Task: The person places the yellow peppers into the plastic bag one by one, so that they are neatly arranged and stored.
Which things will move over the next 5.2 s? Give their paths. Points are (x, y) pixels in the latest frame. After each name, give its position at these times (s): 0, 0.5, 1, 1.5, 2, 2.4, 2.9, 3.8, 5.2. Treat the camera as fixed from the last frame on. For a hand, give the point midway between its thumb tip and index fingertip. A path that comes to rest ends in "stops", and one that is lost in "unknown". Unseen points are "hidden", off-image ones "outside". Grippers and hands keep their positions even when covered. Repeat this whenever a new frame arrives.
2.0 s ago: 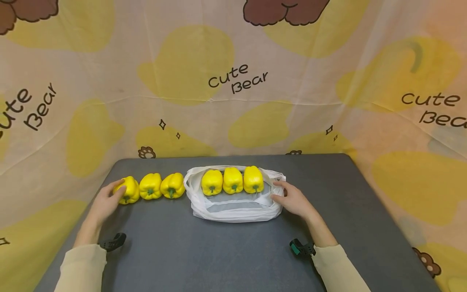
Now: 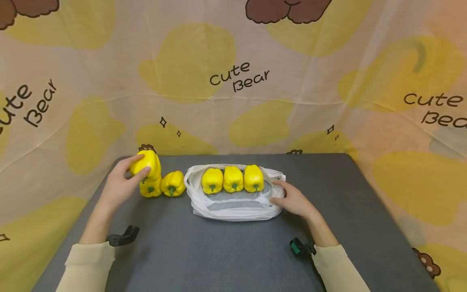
yellow bell pepper: (146, 165) (171, 168) (197, 170) (221, 175) (241, 187) (250, 196) (252, 201) (255, 202) (256, 202)
left hand: (142, 162) (169, 166) (193, 168) (218, 173) (240, 186) (249, 194) (251, 198) stops

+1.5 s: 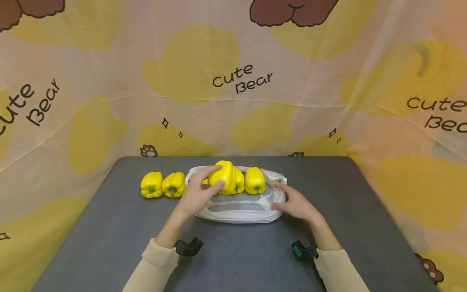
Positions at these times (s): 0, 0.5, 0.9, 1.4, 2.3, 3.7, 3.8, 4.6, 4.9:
yellow bell pepper: (223, 177) (243, 189) (251, 199) (253, 204) (256, 204) stops
left hand: (220, 175) (242, 188) (250, 196) (253, 200) (257, 201) (255, 201) (255, 200) (251, 198) (244, 197)

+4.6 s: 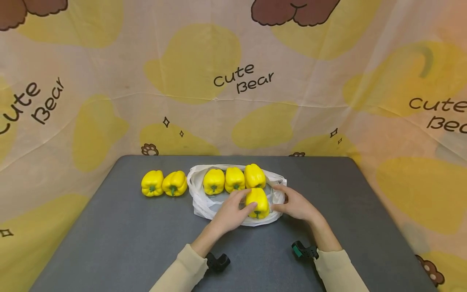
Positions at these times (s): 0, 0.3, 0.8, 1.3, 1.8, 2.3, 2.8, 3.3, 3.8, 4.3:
left hand: (251, 197) (244, 196) (227, 195) (199, 189) (169, 179) (151, 173) (146, 174) (146, 178) (148, 178) (143, 175)

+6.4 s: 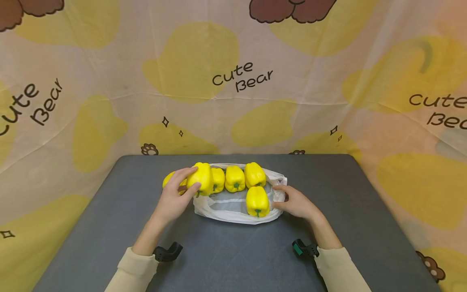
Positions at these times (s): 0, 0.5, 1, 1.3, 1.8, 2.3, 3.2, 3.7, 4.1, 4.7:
yellow bell pepper: (201, 179) (217, 185) (232, 196) (234, 199) (237, 202) stops
left hand: (195, 178) (214, 185) (229, 193) (233, 196) (235, 198) (237, 197) (237, 198) (237, 197) (234, 196) (212, 192)

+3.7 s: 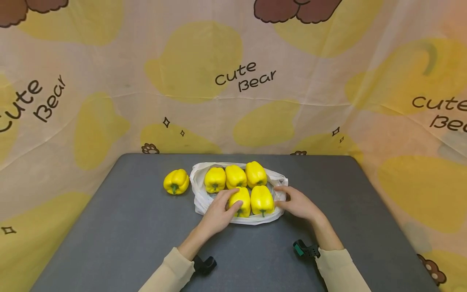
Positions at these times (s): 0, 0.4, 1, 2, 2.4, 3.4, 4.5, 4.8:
left hand: (238, 197) (235, 196) (214, 192) (175, 175) (169, 175) (175, 176) stops

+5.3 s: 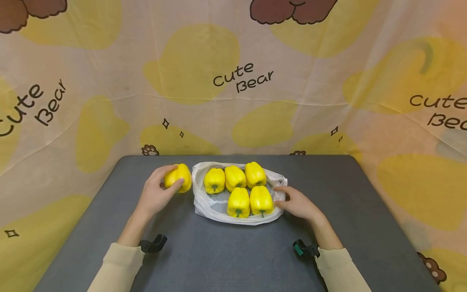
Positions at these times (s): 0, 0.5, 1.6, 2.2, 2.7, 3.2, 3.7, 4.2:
yellow bell pepper: (179, 178) (189, 179) (214, 196) (215, 198) stops
left hand: (177, 174) (187, 177) (213, 192) stops

